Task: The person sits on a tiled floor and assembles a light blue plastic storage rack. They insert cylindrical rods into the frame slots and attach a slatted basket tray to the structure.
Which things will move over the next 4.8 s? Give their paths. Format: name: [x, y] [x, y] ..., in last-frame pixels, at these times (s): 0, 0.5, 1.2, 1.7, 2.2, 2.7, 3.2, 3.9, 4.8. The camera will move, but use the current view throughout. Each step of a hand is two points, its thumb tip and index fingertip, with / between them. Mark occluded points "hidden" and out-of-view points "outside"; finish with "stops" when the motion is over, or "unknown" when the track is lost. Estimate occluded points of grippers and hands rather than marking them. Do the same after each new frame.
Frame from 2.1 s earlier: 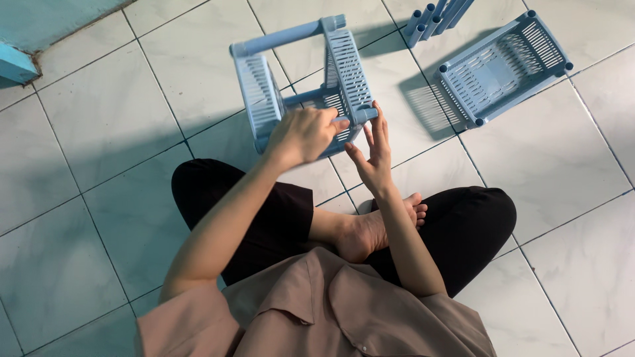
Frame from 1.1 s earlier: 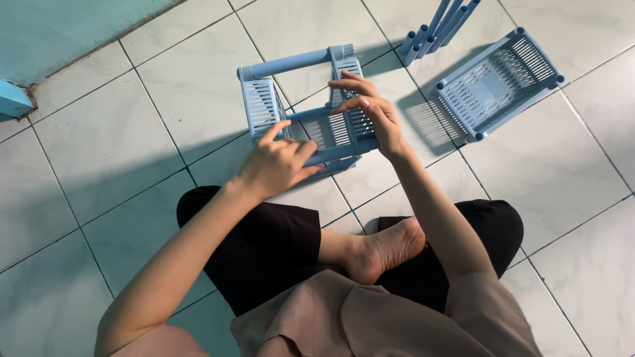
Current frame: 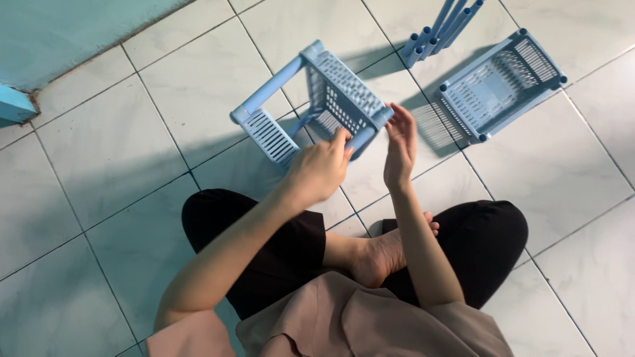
light blue two-tier rack frame: [311, 111] [305, 120] [299, 121] [304, 130] [308, 116] [313, 113] [313, 126] [308, 148] [310, 152]
left hand: [348, 152]/[342, 145] [375, 125]/[368, 134] [359, 142]/[341, 123] [254, 129]/[230, 94] [256, 112]/[245, 94] [258, 113]/[276, 120] [275, 154]/[252, 135] [306, 108]/[308, 87] [343, 74]/[331, 98]
right hand: [391, 131]/[393, 103] [357, 129]/[374, 88] [359, 134]/[373, 103] [404, 114]/[390, 88] [378, 85]/[354, 76] [377, 80]/[353, 87] [425, 99]/[421, 93] [347, 123]/[337, 125] [351, 117]/[341, 134]

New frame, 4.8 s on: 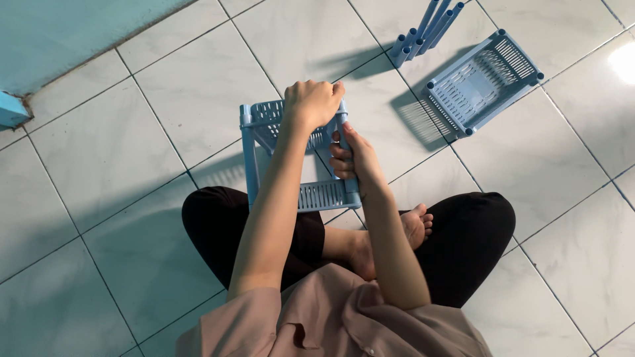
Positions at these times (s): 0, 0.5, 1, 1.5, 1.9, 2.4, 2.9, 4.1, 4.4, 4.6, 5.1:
light blue two-tier rack frame: [310, 159] [307, 160] [309, 163] [308, 160] [311, 162] [302, 169] [293, 188] [323, 139] [318, 135] [319, 135] [337, 140]
left hand: [339, 84]/[328, 106] [338, 87]/[326, 108] [339, 88]/[328, 107] [341, 88]/[333, 113] [352, 94]/[336, 116] [355, 122]/[349, 122] [343, 142]/[341, 141] [366, 182]/[359, 155] [364, 192]/[356, 181] [350, 168]/[344, 158] [297, 128]/[300, 124]
right hand: [349, 125]/[339, 141] [347, 121]/[335, 141] [381, 177]/[375, 155] [401, 181]/[392, 169] [403, 167]/[389, 158] [359, 175]/[355, 173] [352, 179]/[348, 171] [379, 175]/[376, 159] [411, 165]/[397, 163] [414, 168]/[405, 166] [403, 169]/[397, 168]

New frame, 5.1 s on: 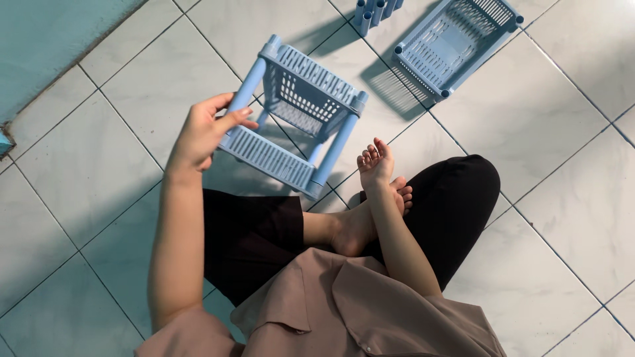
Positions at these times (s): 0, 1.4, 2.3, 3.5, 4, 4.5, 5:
light blue two-tier rack frame: [293, 119] [247, 110] [257, 105] [258, 107] [242, 113] stops
light blue slatted basket tray: [456, 42] [456, 42] [461, 32] [471, 70] [413, 95] [423, 92] [392, 88]
left hand: [245, 112]/[250, 107] [208, 60]/[211, 49] [212, 60]/[216, 53] [214, 60]/[216, 49] [209, 72]/[203, 54] [207, 78]/[202, 62] [206, 78]/[201, 60]
right hand: [381, 142]/[375, 141] [370, 144]/[364, 141] [455, 76]/[459, 88] [475, 107]/[473, 111] [428, 176]/[425, 150] [391, 183]/[391, 169] [367, 170]/[382, 144]

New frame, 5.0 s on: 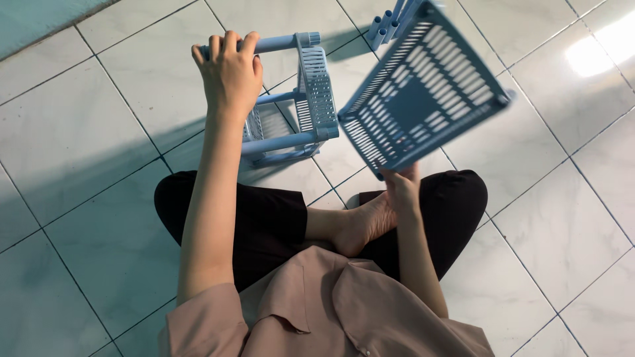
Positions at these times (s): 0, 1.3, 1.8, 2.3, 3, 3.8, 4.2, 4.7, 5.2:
light blue two-tier rack frame: [280, 101] [278, 98] [278, 95] [278, 95] [287, 95] [285, 92] [291, 98] [293, 114] [293, 127]
light blue slatted basket tray: [419, 94] [369, 85] [462, 79] [454, 68] stops
light blue cylindrical rod: [420, 12] [420, 12] [420, 12] [420, 12] [420, 12] [456, 11] [420, 107] [373, 138] [364, 146]
left hand: [254, 57]/[254, 39] [251, 56]/[249, 35] [256, 55]/[253, 34] [254, 53]/[252, 36] [264, 55]/[262, 33] [262, 51]/[258, 30] [271, 54]/[267, 39] [275, 69]/[271, 56] [275, 84]/[275, 69]
right hand: [384, 169]/[399, 145] [362, 152]/[374, 129] [438, 124]/[447, 115] [435, 105]/[441, 99] [452, 13]/outside outside [440, 99]/[450, 89] [390, 131]/[396, 120] [377, 146]/[375, 139]

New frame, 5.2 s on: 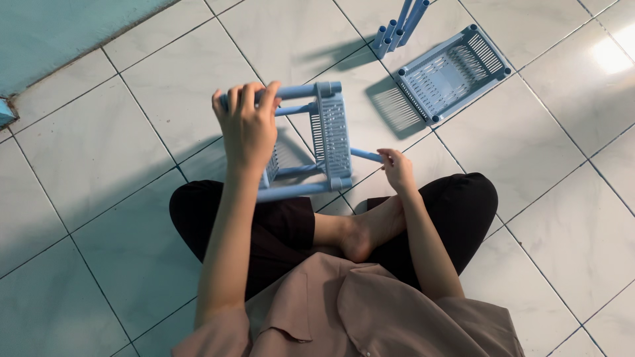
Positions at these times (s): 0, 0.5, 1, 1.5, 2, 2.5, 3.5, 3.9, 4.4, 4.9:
light blue two-tier rack frame: [296, 141] [287, 119] [277, 121] [279, 127] [278, 129] [275, 128] [275, 128] [275, 124] [271, 113] [263, 108]
light blue cylindrical rod: [369, 156] [362, 148] [371, 110] [369, 107] [365, 102] [363, 102] [357, 99] [356, 90] [354, 50] [330, 28]
left hand: [277, 100]/[276, 86] [279, 65]/[285, 60] [323, 62]/[305, 78] [316, 65]/[302, 87] [313, 67]/[303, 88] [313, 67]/[303, 92] [312, 69]/[302, 91] [309, 61]/[301, 83] [280, 35]/[277, 54] [259, 24]/[256, 47]
right hand: [382, 156]/[379, 149] [370, 165]/[369, 147] [377, 125]/[385, 111] [371, 118]/[379, 102] [369, 112]/[372, 94] [371, 109]/[368, 101] [364, 106]/[362, 91] [363, 99]/[360, 82] [400, 177]/[419, 158] [377, 189]/[381, 178]

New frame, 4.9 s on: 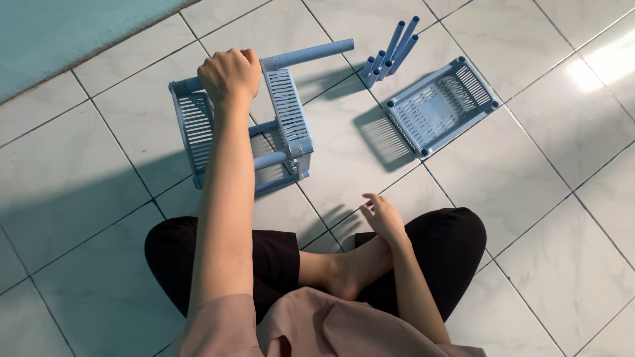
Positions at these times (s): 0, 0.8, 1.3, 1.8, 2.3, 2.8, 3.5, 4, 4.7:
light blue cylindrical rod: [314, 53] [320, 53] [325, 58] [322, 58] [331, 65] [331, 62] [329, 61] [333, 63] [334, 62]
light blue cylindrical rod: [403, 56] [403, 56] [406, 56] [429, 65] [373, 185] [352, 165] [346, 156] [348, 157] [395, 162]
left hand: [241, 50]/[239, 71] [247, 47]/[241, 68] [252, 51]/[247, 75] [247, 51]/[245, 74] [266, 53]/[254, 55] [267, 131]/[259, 156] stops
right hand: [363, 208]/[366, 197] [403, 128]/[405, 120] [405, 52]/[423, 46] [437, 65]/[445, 63] [393, 186]/[391, 180] [345, 168]/[348, 153] [321, 160]/[319, 147] [322, 162]/[317, 149] [419, 161]/[409, 162]

